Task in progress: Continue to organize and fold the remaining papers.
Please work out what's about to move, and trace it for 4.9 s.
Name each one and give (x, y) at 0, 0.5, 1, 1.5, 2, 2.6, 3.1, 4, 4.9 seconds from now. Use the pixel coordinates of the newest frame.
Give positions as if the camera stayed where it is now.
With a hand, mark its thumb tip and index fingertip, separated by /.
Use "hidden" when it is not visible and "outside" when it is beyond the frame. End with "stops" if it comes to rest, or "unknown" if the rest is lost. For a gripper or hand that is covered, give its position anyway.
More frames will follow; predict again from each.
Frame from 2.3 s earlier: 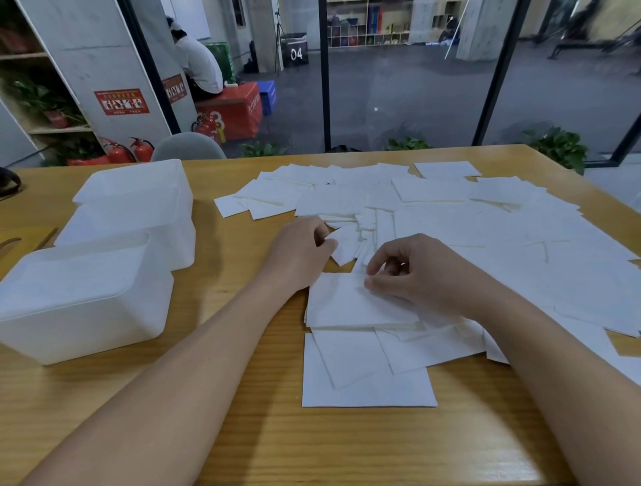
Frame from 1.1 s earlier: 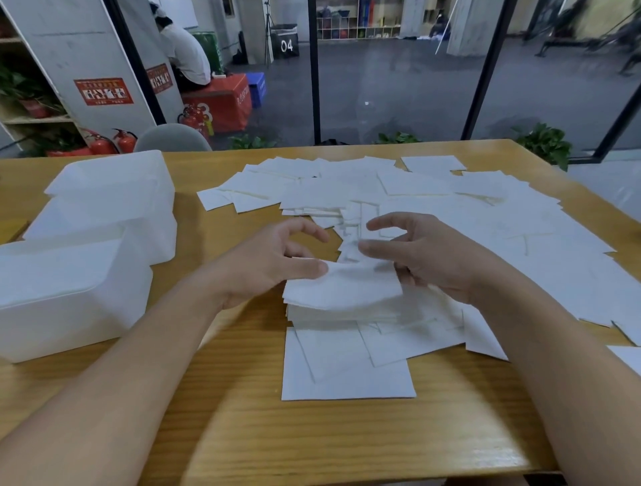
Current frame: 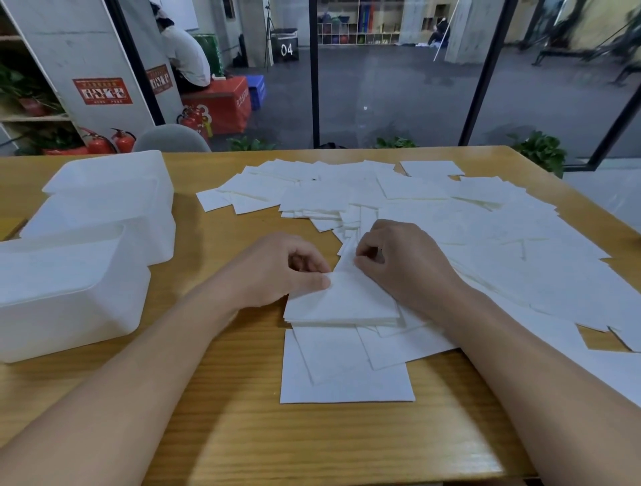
white folded tissue: (350, 259) (349, 257) (347, 234) (332, 231) (335, 230) (342, 237) (340, 293) stops
white folded tissue: hidden hidden hidden hidden hidden hidden hidden (367, 215) (340, 245)
left hand: (331, 279)/(327, 275) (330, 268)/(333, 264) (366, 247)/(344, 188) (310, 212)/(307, 183) (281, 171)/(310, 193) (310, 215)/(312, 225) (320, 262)/(320, 249) (309, 265)/(316, 255) (321, 222)/(335, 222)
right hand: (361, 255)/(363, 263) (364, 246)/(368, 258) (358, 216)/(354, 228) (364, 245)/(347, 217) (363, 223)/(360, 231) (382, 212)/(374, 209) (372, 260)/(373, 249) (381, 223)/(379, 232) (358, 227)/(352, 192)

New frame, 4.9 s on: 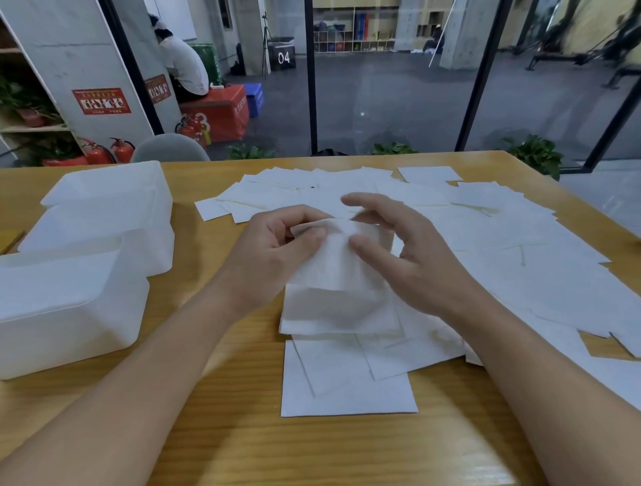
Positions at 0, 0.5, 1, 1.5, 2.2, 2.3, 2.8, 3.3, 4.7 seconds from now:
white folded tissue: (340, 256) (337, 303) (339, 307) (339, 307) (339, 307) (339, 307) hidden hidden hidden
white folded tissue: hidden hidden hidden (366, 254) (344, 240) (348, 239) (348, 292) (347, 307) (348, 310)
left hand: (320, 231)/(334, 232) (317, 281)/(320, 260) (324, 259)/(318, 260) (330, 264)/(338, 259) (323, 241)/(328, 199) (320, 237)/(327, 198) (322, 271)/(330, 242) (320, 286)/(324, 251) (329, 244)/(338, 238)
right hand: (357, 237)/(351, 202) (374, 276)/(366, 264) (374, 267)/(384, 264) (386, 248)/(385, 257) (358, 234)/(360, 203) (362, 230)/(369, 193) (376, 257)/(366, 250) (387, 272)/(386, 264) (359, 245)/(361, 189)

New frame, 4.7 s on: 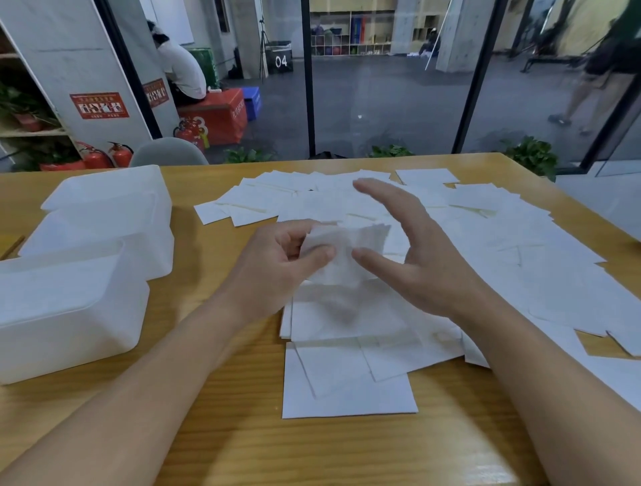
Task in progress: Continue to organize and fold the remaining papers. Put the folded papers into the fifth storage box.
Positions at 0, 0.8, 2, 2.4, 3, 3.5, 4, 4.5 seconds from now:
stack of white folded tissues: (342, 317) (344, 318) (328, 384) (323, 411) (304, 421) (302, 425) (290, 420) (178, 416)
white folded tissue: (344, 255) (345, 300) hidden hidden hidden hidden hidden hidden
left hand: (328, 247)/(337, 240) (329, 291)/(309, 254) (310, 348)/(269, 274) (300, 366)/(252, 275) (288, 390)/(267, 302) (295, 366)/(290, 348) (293, 383)/(252, 285) (185, 368)/(199, 322)
right hand: (358, 247)/(359, 192) (370, 281)/(373, 263) (359, 350)/(368, 308) (354, 358)/(364, 293) (353, 298)/(342, 307) (328, 354)/(329, 325) (352, 328)/(352, 291) (285, 338)/(270, 308)

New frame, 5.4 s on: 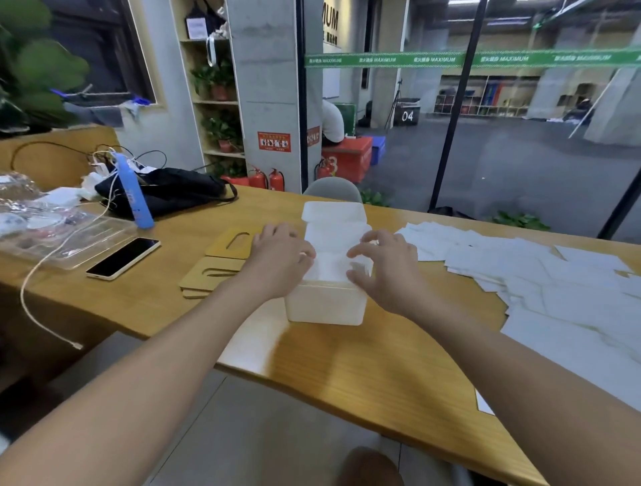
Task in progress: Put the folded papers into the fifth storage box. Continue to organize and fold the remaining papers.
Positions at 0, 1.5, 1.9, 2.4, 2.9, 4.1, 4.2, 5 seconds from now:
stack of white folded tissues: (330, 269) (336, 265) (328, 266) (322, 257) (313, 229) (334, 231) stops
white plastic storage box: (327, 294) (330, 288) (319, 290) (312, 281) (321, 247) (326, 248) stops
white plastic storage box: (335, 213) (335, 213) (343, 217) (428, 236) (393, 289) (381, 285) stops
left hand: (307, 252)/(315, 256) (362, 263)/(348, 245) (345, 263)/(337, 244) (336, 252)/(331, 249) (370, 226)/(351, 230) (533, 380)/(512, 349) (563, 407)/(525, 362) (526, 396)/(504, 390)
right hand: (348, 266)/(347, 255) (371, 231)/(357, 213) (372, 222)/(371, 229) (464, 228)/(462, 235) (444, 301)/(440, 302) (547, 393)/(550, 371) (558, 415)/(557, 387) (557, 409)/(548, 394)

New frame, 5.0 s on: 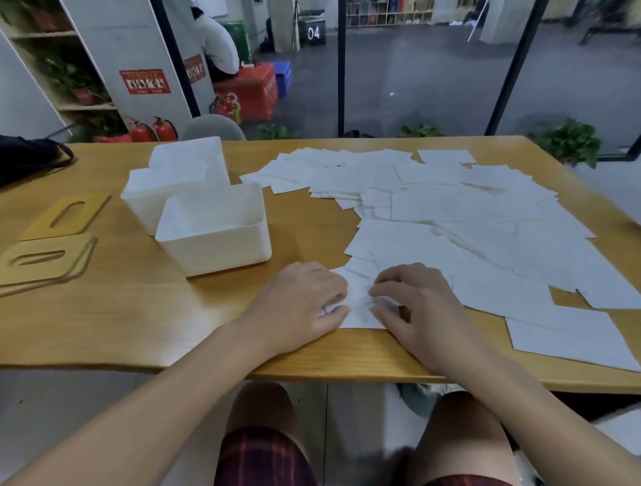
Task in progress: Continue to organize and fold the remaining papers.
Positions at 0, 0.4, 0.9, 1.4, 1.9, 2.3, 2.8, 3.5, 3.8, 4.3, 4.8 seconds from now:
white folded tissue: (353, 293) (321, 288) (326, 291) (316, 290) (314, 313) (336, 311) (336, 311) (336, 311) hidden hidden hidden
white folded tissue: hidden hidden hidden hidden hidden (386, 291) (392, 293) (385, 287) (369, 302) (328, 301) (326, 311)
left hand: (347, 303)/(334, 302) (294, 303)/(291, 308) (313, 280)/(308, 279) (292, 267)/(290, 267) (287, 295)/(282, 276) (316, 292)/(327, 283) (326, 288)/(338, 285) (365, 264)/(368, 242) (346, 268)/(361, 248) (300, 269)/(308, 259) (303, 280)/(311, 278)
right hand: (375, 307)/(371, 295) (375, 308)/(372, 299) (350, 290)/(347, 283) (345, 263)/(341, 253) (342, 288)/(342, 269) (378, 307)/(388, 302) (383, 307)/(388, 304) (380, 303)/(379, 303) (384, 282)/(381, 249) (363, 276)/(365, 266) (366, 272)/(367, 273)

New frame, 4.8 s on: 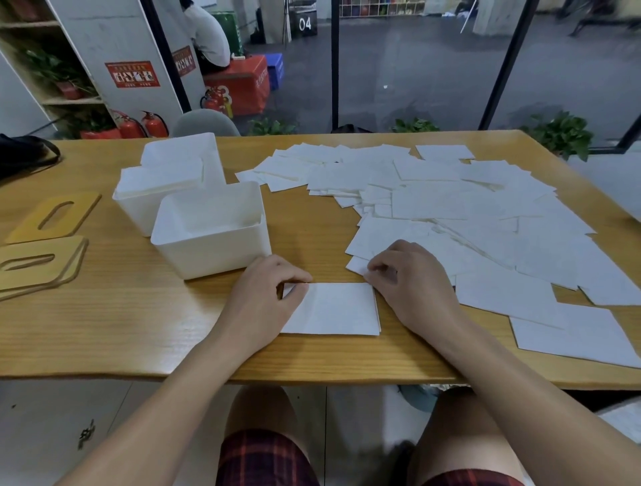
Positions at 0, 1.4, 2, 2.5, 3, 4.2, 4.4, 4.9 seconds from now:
white folded tissue: (365, 266) (334, 280) (334, 308) (354, 303) (357, 313) hidden hidden hidden
white folded tissue: hidden hidden hidden (396, 266) (383, 272) (344, 303) (349, 299) (349, 299)
left hand: (306, 282)/(313, 280) (314, 257)/(312, 243) (307, 280)/(306, 275) (346, 287)/(348, 276) (368, 247)/(373, 246) (318, 275)/(311, 278) (335, 283)/(336, 279) (337, 270)/(336, 270)
right hand: (368, 272)/(369, 273) (369, 262)/(367, 245) (373, 281)/(381, 266) (399, 278)/(402, 282) (388, 279)/(386, 272) (380, 270)/(379, 264) (365, 255)/(368, 250) (371, 247)/(371, 254)

